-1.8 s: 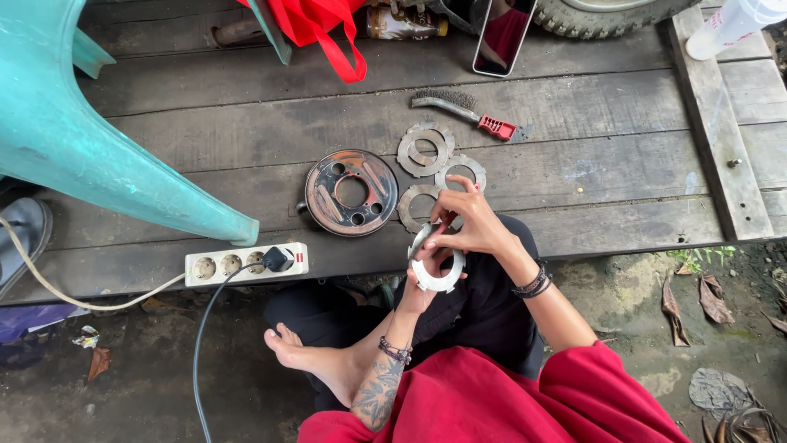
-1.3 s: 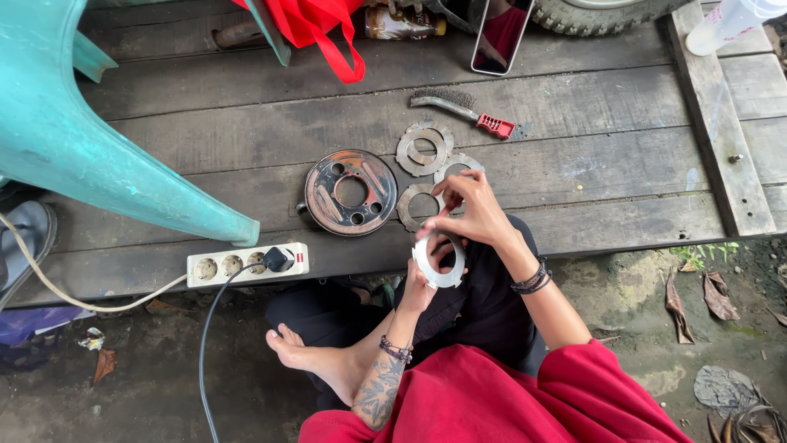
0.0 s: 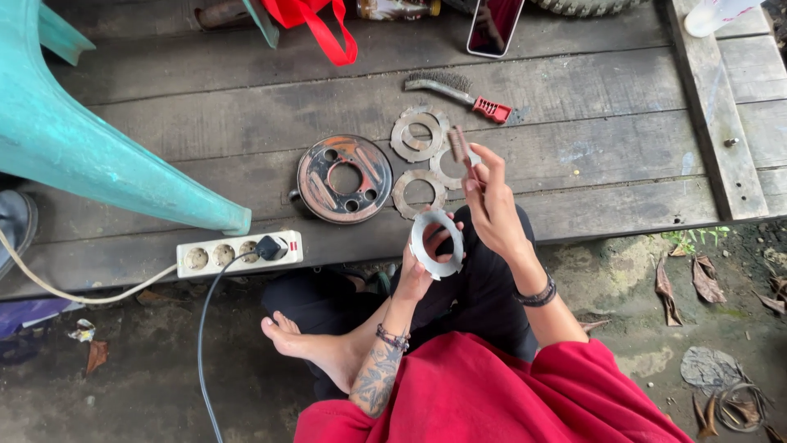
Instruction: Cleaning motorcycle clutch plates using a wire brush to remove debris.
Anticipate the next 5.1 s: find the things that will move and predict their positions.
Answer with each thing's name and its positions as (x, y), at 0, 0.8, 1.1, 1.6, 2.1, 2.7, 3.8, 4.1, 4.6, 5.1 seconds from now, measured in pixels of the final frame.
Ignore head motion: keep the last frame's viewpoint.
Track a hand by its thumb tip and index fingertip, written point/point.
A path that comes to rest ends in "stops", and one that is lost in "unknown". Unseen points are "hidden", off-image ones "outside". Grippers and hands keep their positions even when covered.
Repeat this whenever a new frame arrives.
small slim red wire brush: (471, 172) (452, 226) (456, 226) (455, 227) (438, 254) (444, 236) (440, 240) (431, 260) (443, 277) (441, 276)
left hand: (420, 266)/(434, 208) (419, 269)/(435, 213) (431, 273)/(444, 219) (435, 276)/(446, 224) (422, 265)/(447, 217) (406, 264)/(444, 219) (404, 266)/(440, 223) (409, 267)/(445, 224) (403, 261)/(424, 207) (411, 268)/(436, 216)
right hand: (474, 180)/(471, 146) (456, 242)/(451, 210) (456, 236)/(454, 203) (455, 235)/(451, 204) (437, 257)/(434, 240) (439, 247)/(436, 226) (435, 251)/(431, 240) (426, 269)/(421, 259) (445, 282)/(432, 264) (443, 282)/(430, 260)

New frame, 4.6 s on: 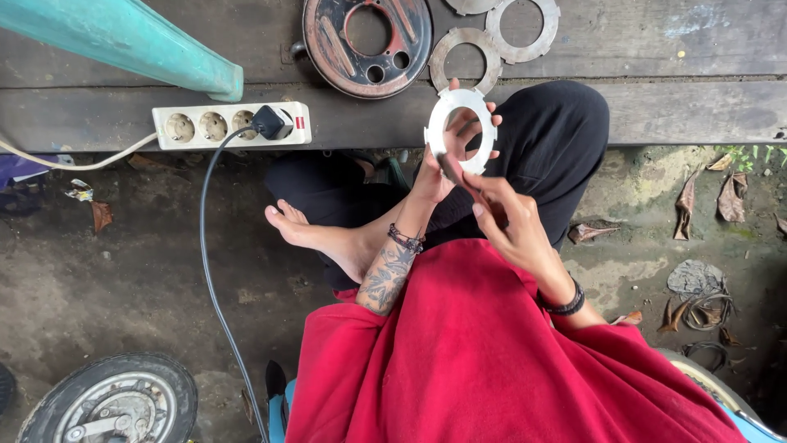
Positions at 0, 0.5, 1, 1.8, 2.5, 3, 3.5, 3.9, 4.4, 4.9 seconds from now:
shiny tabbed steel clutch plate: (461, 133) (468, 143) (449, 145) (450, 135) (444, 149) (429, 151) (433, 136) (427, 111) (427, 116) (419, 123)
small slim red wire brush: (476, 194) (475, 194) (479, 207) (480, 201) (492, 190) (490, 168) (521, 66) (493, 16) (489, 29) (504, 8)
left hand: (431, 166)/(467, 89) (439, 175)/(480, 104) (426, 176)/(472, 115) (414, 186)/(447, 119) (417, 179)/(443, 101) (389, 182)/(434, 95) (372, 162)/(440, 53) (366, 144)/(416, 32) (368, 136)/(425, 46) (358, 138)/(421, 61)
right hand: (477, 201)/(466, 176) (475, 201)/(466, 172) (476, 216)/(469, 187) (479, 208)/(471, 179) (493, 200)/(494, 166) (497, 177)/(485, 145) (493, 64)/(503, 78) (478, 14)/(484, 22) (466, 37)/(478, 44) (466, 30)/(478, 29)

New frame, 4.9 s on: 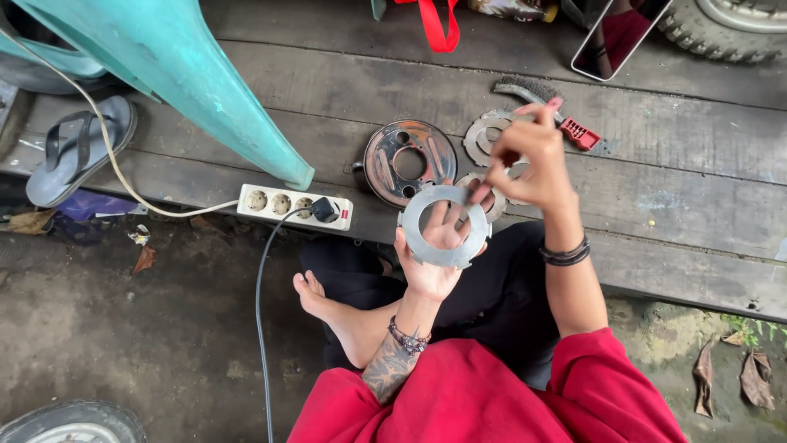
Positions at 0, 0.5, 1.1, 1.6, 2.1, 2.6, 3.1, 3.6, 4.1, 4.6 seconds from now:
shiny tabbed steel clutch plate: (444, 225) (470, 236) (465, 234) (469, 245) (467, 251) (460, 242) (452, 232) (451, 230) (456, 232) (460, 234)
small slim red wire brush: (508, 158) (497, 168) (484, 161) (475, 185) (470, 188) (488, 170) (471, 179) (482, 180) (475, 178) (484, 174)
left hand: (397, 227)/(450, 186) (424, 234)/(473, 201) (425, 225)/(472, 198) (440, 220)/(474, 200) (415, 210)/(489, 231) (414, 207)/(491, 223) (413, 225)/(461, 191) (414, 233)/(450, 193) (424, 239)/(457, 200) (428, 253)/(458, 198)
right hand: (483, 166)/(491, 167) (478, 170)/(485, 171) (464, 161)/(467, 164) (454, 183)/(457, 187) (450, 184)/(455, 185) (459, 169)/(468, 169) (443, 190)/(443, 173) (466, 180)/(458, 183) (462, 194)/(461, 173) (465, 197)/(471, 174)

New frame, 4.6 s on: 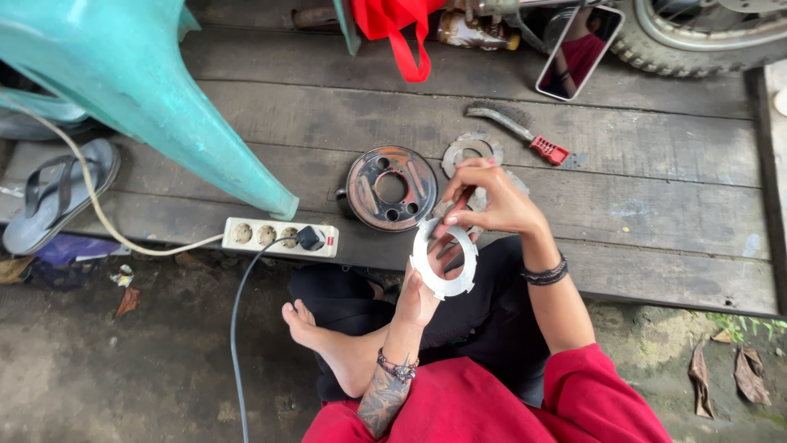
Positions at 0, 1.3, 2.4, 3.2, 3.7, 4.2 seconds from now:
shiny tabbed steel clutch plate: (444, 257) (429, 244) (424, 262) (446, 273) (450, 287) (431, 279)
small slim red wire brush: (461, 201) (463, 202) (450, 215) (467, 276) (490, 285) (519, 306)
left hand: (414, 276)/(439, 224) (410, 268)/(432, 216) (419, 295)/(417, 231) (460, 310)/(441, 238) (438, 329)/(461, 251) (387, 296)/(447, 256)
right hand: (446, 223)/(449, 202) (450, 209)/(455, 204) (439, 213)/(433, 207) (473, 269)/(464, 261) (487, 275)/(485, 264) (513, 294)/(511, 291)

